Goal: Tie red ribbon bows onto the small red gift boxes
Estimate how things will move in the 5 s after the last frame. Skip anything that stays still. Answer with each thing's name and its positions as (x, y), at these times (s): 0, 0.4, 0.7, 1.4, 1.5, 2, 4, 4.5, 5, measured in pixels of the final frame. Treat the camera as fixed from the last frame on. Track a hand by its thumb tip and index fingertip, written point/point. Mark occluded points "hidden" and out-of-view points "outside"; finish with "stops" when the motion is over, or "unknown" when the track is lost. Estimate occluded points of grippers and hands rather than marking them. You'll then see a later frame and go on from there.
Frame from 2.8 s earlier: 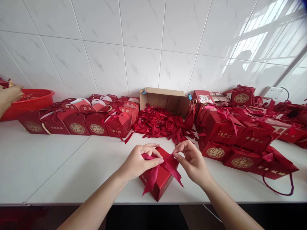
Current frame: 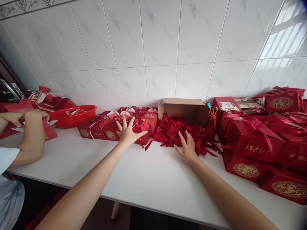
red gift box with cord handle: (141, 133) (141, 133) (141, 133) (141, 133) (141, 133) (155, 172) (153, 165) (153, 165) (161, 167)
red satin ribbon: hidden hidden hidden hidden hidden hidden (224, 130) (211, 128) (201, 157)
red satin ribbon strip: hidden hidden hidden hidden hidden hidden (130, 166) (143, 140) (143, 140)
left hand: (145, 132)/(133, 119) (139, 126)/(130, 120) (106, 126)/(93, 125) (138, 124)/(137, 117) (147, 133)/(145, 123) (158, 186)/(157, 157) (158, 132)/(155, 125) (146, 134)/(145, 134) (164, 162)/(162, 147)
right hand: (175, 145)/(178, 133) (175, 147)/(177, 134) (172, 149)/(173, 137) (174, 148)/(174, 136) (174, 148)/(176, 135) (172, 150)/(169, 146) (224, 109)/(220, 109) (200, 127)/(194, 116) (179, 145)/(179, 145)

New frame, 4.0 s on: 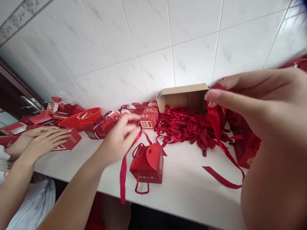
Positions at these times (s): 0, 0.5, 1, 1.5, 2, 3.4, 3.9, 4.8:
red gift box with cord handle: (148, 164) (148, 164) (153, 169) (150, 171) (152, 169) (148, 172) (153, 165) (153, 167)
red satin ribbon: (217, 125) (201, 123) (196, 157) (188, 158) (188, 156) (173, 161) (186, 138) (169, 160)
red satin ribbon strip: (125, 167) (139, 138) stops
left hand: (142, 131)/(141, 123) (137, 133)/(137, 133) (156, 162)/(155, 145) (148, 142)/(148, 144) (151, 157)/(155, 150) (147, 159)/(146, 154) (154, 155)/(152, 152) (147, 147)/(152, 148)
right hand: (214, 94)/(212, 94) (186, 124)/(181, 108) (170, 144)/(170, 144) (167, 151)/(167, 149) (168, 151)/(170, 148) (152, 153)/(153, 154) unknown

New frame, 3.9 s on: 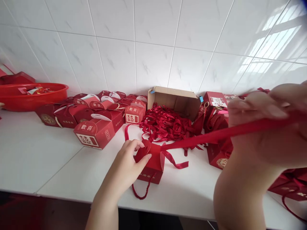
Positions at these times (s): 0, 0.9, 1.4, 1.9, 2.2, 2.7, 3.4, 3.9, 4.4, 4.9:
red gift box with cord handle: (151, 164) (155, 166) (160, 165) (165, 166) (164, 179) stops
red satin ribbon: (201, 139) (166, 159) (167, 159) (145, 142) (162, 145) (165, 148) (162, 148) (156, 152) (161, 155) (164, 154)
left hand: (148, 153)/(144, 150) (143, 144)/(146, 145) (145, 143)/(142, 151) (117, 145)/(108, 145) (152, 145)/(148, 142) (153, 149)/(152, 150) (138, 146)/(126, 153) (137, 151)/(136, 153) unknown
right hand: outside/(297, 77) (149, 146)/(155, 148) (148, 142)/(155, 146) (177, 161)/(177, 146) (175, 158)/(177, 158) (184, 149)/(185, 162) (191, 153)/(197, 160) (182, 156)/(190, 161) (186, 149)/(191, 160) (191, 165)/(184, 172)

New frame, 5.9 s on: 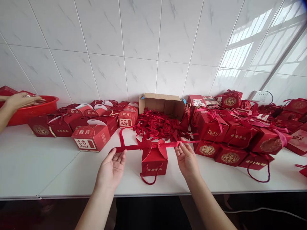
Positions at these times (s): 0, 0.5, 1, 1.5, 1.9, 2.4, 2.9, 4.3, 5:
red gift box with cord handle: (154, 160) (154, 160) (154, 160) (154, 160) (154, 160) (154, 160) (154, 160) (159, 165) (159, 162)
red satin ribbon: (153, 145) (153, 145) (154, 144) (153, 143) (155, 142) (157, 111) (154, 117) (158, 150) (159, 150)
left hand: (118, 150)/(116, 150) (102, 116)/(105, 117) (132, 103)/(132, 112) (143, 100)/(143, 102) (141, 98)/(142, 99) (160, 110)/(151, 100) (153, 113)/(155, 103) (154, 152)/(151, 156) (151, 150)/(142, 154)
right hand: (181, 143)/(184, 142) (189, 124)/(187, 128) (191, 112)/(189, 117) (177, 100)/(176, 104) (179, 97)/(178, 101) (160, 109)/(154, 111) (164, 119)/(152, 119) (165, 148)/(175, 161) (171, 151)/(178, 159)

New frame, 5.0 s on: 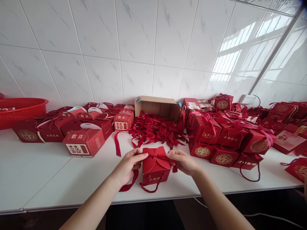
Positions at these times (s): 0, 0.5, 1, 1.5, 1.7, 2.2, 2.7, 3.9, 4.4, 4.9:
red gift box with cord handle: (155, 166) (156, 165) (160, 167) (159, 167) (158, 169) (159, 173) (153, 175) (150, 177) (149, 180) (150, 174)
red satin ribbon: (155, 154) (155, 153) (162, 147) (156, 151) (155, 153) (149, 158) (160, 164) (149, 157) (150, 158) (154, 156)
left hand: (147, 154)/(138, 158) (146, 154)/(139, 154) (159, 146)/(155, 134) (149, 153)/(147, 146) (148, 151)/(145, 156) (147, 158)/(142, 168) (159, 132)/(159, 138) (148, 158)/(150, 158) (150, 153)/(153, 155) (150, 156)/(153, 156)
right hand: (167, 154)/(174, 162) (173, 147)/(174, 154) (171, 147)/(169, 148) (159, 150)/(158, 155) (160, 150)/(157, 155) (155, 156)/(152, 156) (151, 155)/(150, 165) (153, 160)/(150, 162) (151, 158)/(151, 168) (154, 152)/(150, 159)

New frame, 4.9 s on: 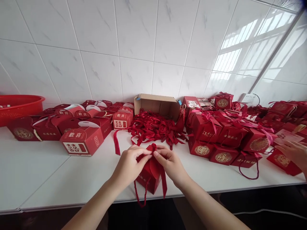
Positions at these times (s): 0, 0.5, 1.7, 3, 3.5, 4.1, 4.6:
red gift box with cord handle: (150, 173) (152, 171) (152, 173) (151, 177) (152, 178) stops
red satin ribbon: (153, 155) (153, 154) (151, 159) (152, 162) (156, 159) stops
left hand: (150, 155)/(152, 155) (148, 153)/(151, 153) (143, 152)/(149, 150) (146, 156)/(145, 161) (156, 152)/(149, 158) (157, 157)/(139, 159) (158, 158)/(142, 159)
right hand: (154, 151)/(150, 158) (159, 155)/(155, 149) (160, 161)/(147, 164) (164, 162)/(149, 169) (163, 160)/(160, 157) (165, 153)/(169, 147) (159, 154)/(170, 161)

